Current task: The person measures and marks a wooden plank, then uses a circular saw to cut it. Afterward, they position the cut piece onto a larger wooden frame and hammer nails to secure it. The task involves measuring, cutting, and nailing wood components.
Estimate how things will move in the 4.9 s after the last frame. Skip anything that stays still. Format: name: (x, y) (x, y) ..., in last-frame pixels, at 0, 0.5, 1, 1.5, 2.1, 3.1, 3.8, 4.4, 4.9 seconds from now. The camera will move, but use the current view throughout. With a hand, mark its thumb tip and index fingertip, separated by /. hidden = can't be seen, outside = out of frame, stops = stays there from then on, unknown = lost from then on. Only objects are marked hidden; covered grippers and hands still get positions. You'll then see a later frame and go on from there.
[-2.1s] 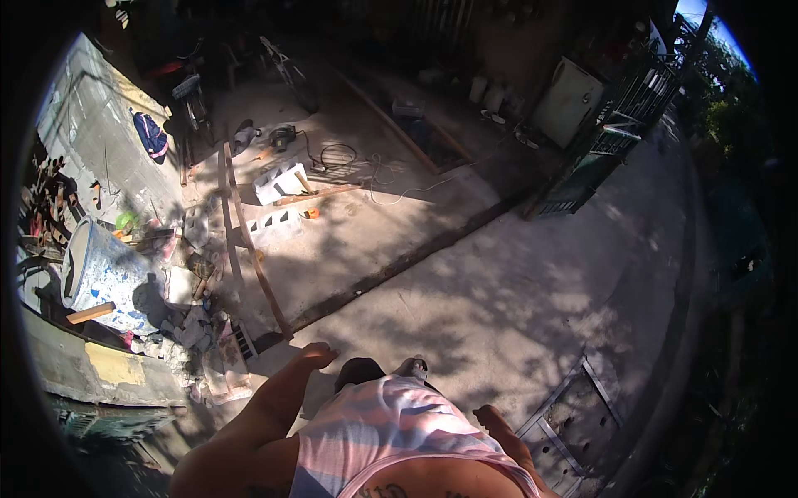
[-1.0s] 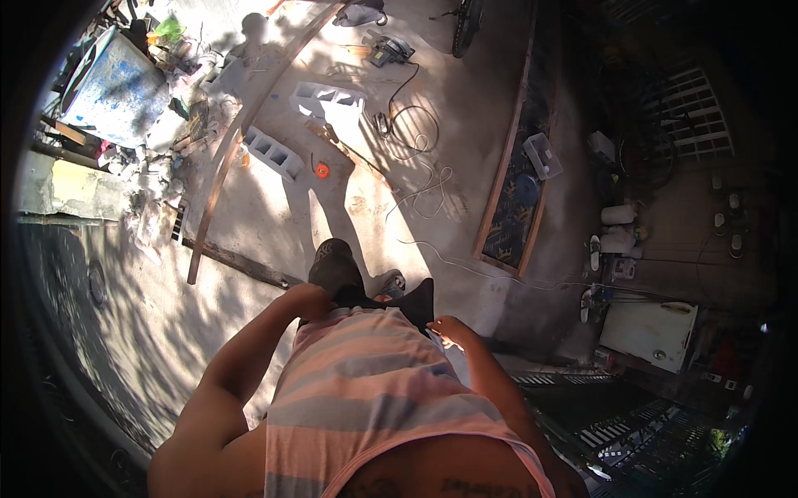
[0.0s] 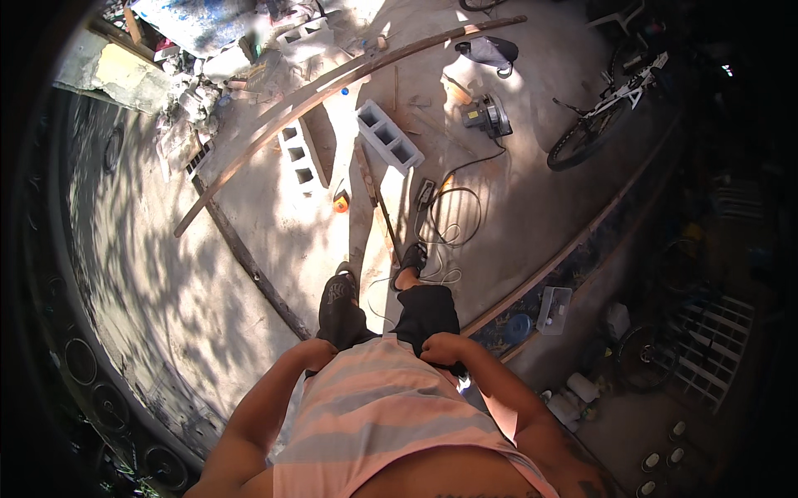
small splintered wood block: (456, 92) (456, 92) (456, 92) (456, 92) (456, 91) (422, 136) (378, 210) (364, 201) (362, 195)
left hand: (337, 363)/(336, 361) (369, 298)/(358, 300) (428, 157)/(419, 143) (427, 159)/(421, 148) (425, 161)/(420, 151) (414, 138)/(416, 129) (355, 168)/(354, 166) (350, 147)/(353, 153) (350, 140)/(351, 146)
right hand: (421, 358)/(427, 358) (441, 291)/(445, 293) (445, 181)/(449, 181) (453, 121)/(460, 114) (458, 106)/(470, 93) (428, 149)/(433, 133) (399, 216)/(391, 209) (384, 204)/(381, 194) (379, 204)/(378, 193)

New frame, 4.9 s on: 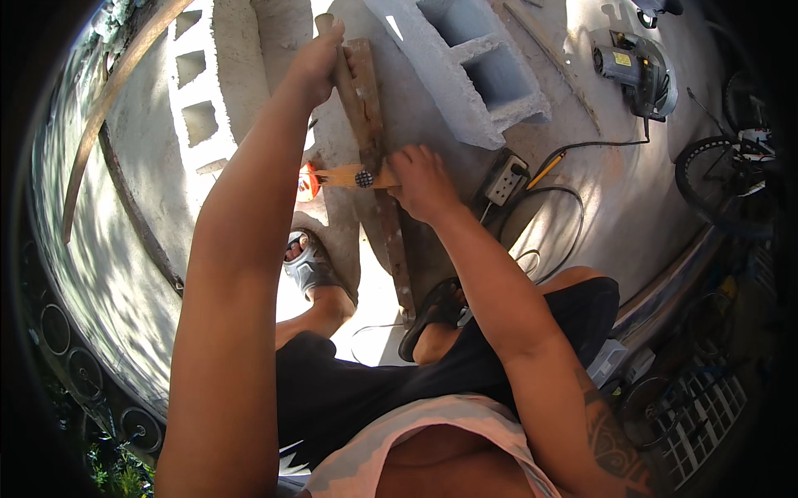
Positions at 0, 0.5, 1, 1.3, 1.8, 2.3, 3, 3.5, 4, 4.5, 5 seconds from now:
claw hammer with wooden handle: (353, 110) (338, 132) (334, 119) (319, 128) (336, 122) (342, 139) (304, 103) (286, 126) (399, 204) (455, 272) (447, 243)
small splintered wood block: (352, 177) (341, 189) (344, 182) (330, 186) (337, 172) (337, 172) (337, 172) (337, 172) (337, 172) (347, 196) (373, 197)
left hand: (344, 24)/(344, 42) (330, 33)/(325, 58) (328, 23)/(320, 50) (307, 36)/(300, 58) (276, 47)/(323, 44) (348, 68)/(339, 56) (361, 64)/(352, 45) (348, 65)/(347, 56) (371, 77)/(373, 60) (395, 165)/(350, 182) (409, 243)/(382, 238)
right hand: (395, 190)/(395, 163) (382, 186)/(377, 170) (384, 175)/(379, 163) (372, 184)/(367, 158) (271, 40)/(301, 39) (281, 46)/(292, 47) (291, 22)/(304, 44) (257, 144)/(274, 140) (373, 328)/(382, 304) (531, 322)/(519, 287) (444, 187)/(442, 198)

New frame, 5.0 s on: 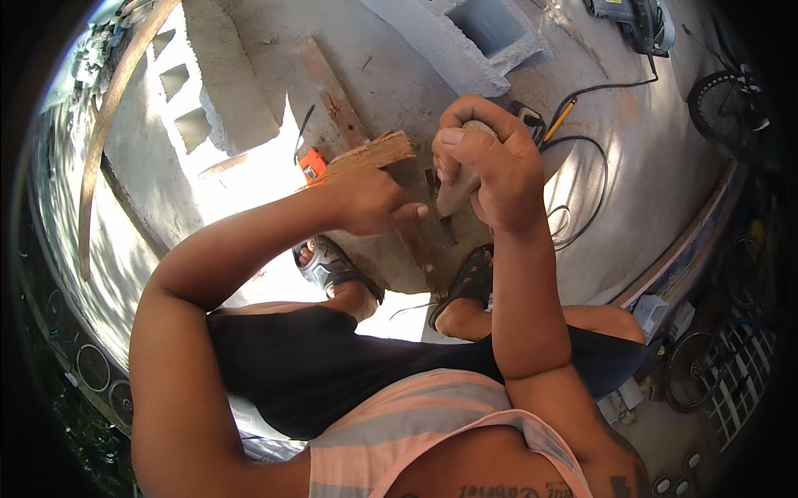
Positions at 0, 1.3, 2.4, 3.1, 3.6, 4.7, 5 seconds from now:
claw hammer with wooden handle: (456, 189) (633, 248) (653, 146) (641, 114) (656, 154) (368, 96) (361, 64)
small splintered wood block: (368, 158) (384, 153) (54, 282) (233, 236) hidden (333, 114) (304, 113)
short brown plank with nails: (368, 149) (368, 149) (234, 279) (286, 146) (363, 173) (341, 143) (341, 143)
left hand: (426, 211)/(398, 212) (400, 209)/(410, 192) (198, 283)/(170, 241) (282, 101)/(251, 130) (375, 161)/(338, 176) (333, 117)/(344, 125) (342, 116)/(351, 125)
right hand: (443, 133)/(445, 147) (748, 333)/(729, 299) (729, 100)/(714, 100) (720, 69)/(704, 69) (719, 119)/(707, 117) outside/(377, 0) outside

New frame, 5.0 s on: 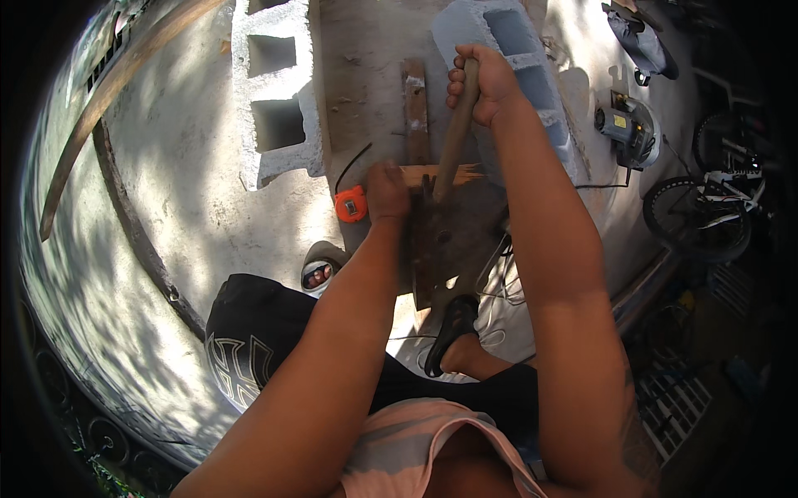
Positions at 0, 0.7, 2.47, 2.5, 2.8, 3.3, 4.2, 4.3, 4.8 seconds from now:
claw hammer with wooden handle: (455, 139) (445, 126) (442, 119) (443, 120) (443, 122) (409, 129) (436, 142) (442, 139) (449, 132)
small splintered wood block: (426, 176) (427, 186) (447, 187) (449, 187) (423, 187) stops
left hand: (393, 162)/(392, 169) (407, 183)/(400, 179) (410, 173)/(407, 183) (408, 173)/(406, 182) (401, 139)/(394, 150) (370, 34)/(366, 41) (404, 52)/(389, 49) stops
right hand: (459, 48)/(461, 61) (439, 30)/(439, 45) (446, 30)/(442, 43) (449, 31)/(445, 44) (447, 26)/(442, 41) (393, 22)/(390, 39) (404, 50)/(390, 56) (405, 47)/(394, 52) (405, 61)/(399, 65)

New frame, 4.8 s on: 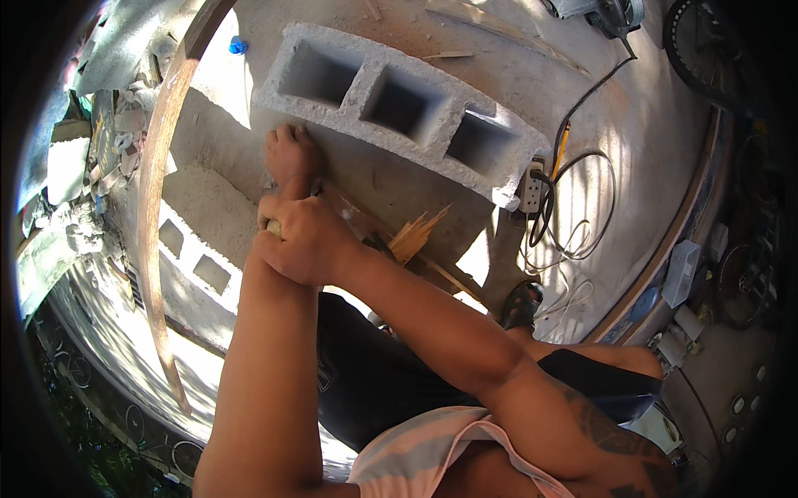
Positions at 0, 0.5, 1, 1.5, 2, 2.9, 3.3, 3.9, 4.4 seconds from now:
claw hammer with wooden handle: (359, 237) (426, 333) (445, 348) (457, 333) (446, 327) (306, 154) (301, 154) (285, 165) (284, 176)
small splintered wood block: (413, 238) (413, 238) (411, 237) (393, 299) (394, 280) (335, 224) stops
left hand: (303, 123)/(293, 128) (294, 119)/(284, 122) (430, 263)/(397, 260) (436, 306)/(416, 297) (390, 265)/(375, 241) (337, 207)/(323, 201) (342, 200)/(327, 195) (343, 191)/(332, 196) (336, 202)/(326, 199)
right hand: (268, 238)/(272, 232) (408, 422)/(413, 410) (525, 401)/(516, 381) (465, 305)/(462, 299) (482, 291)/(472, 282) (204, 95)/(223, 98) (193, 103)/(217, 106) (183, 118)/(203, 118) (186, 123)/(199, 126)

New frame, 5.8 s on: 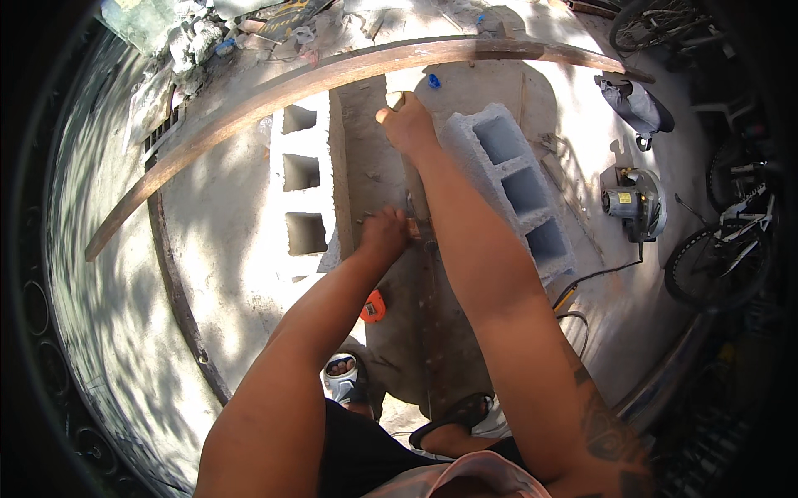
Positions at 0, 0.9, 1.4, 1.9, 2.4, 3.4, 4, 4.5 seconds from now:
claw hammer with wooden handle: (415, 187) (418, 165) (418, 171) (415, 177) (391, 174) (382, 175) (375, 178) (420, 212)
small splintered wood block: (416, 229) (428, 229) (426, 228) (421, 227) (411, 227) (419, 223) (415, 224) (434, 226)
left hand: (399, 229)/(393, 222) (422, 84)/(427, 99) (423, 83)/(425, 99) (421, 88)/(421, 98) (394, 91)/(394, 101) (377, 90)/(381, 99) (370, 90)/(376, 97) (426, 139)/(429, 148)
right hand: (381, 110)/(397, 105) (407, 240)/(433, 231) (401, 230)/(420, 233) (399, 237)/(414, 236) (382, 223)/(401, 232) (383, 213)/(385, 203) (380, 216)/(382, 202) (385, 227)/(395, 221)

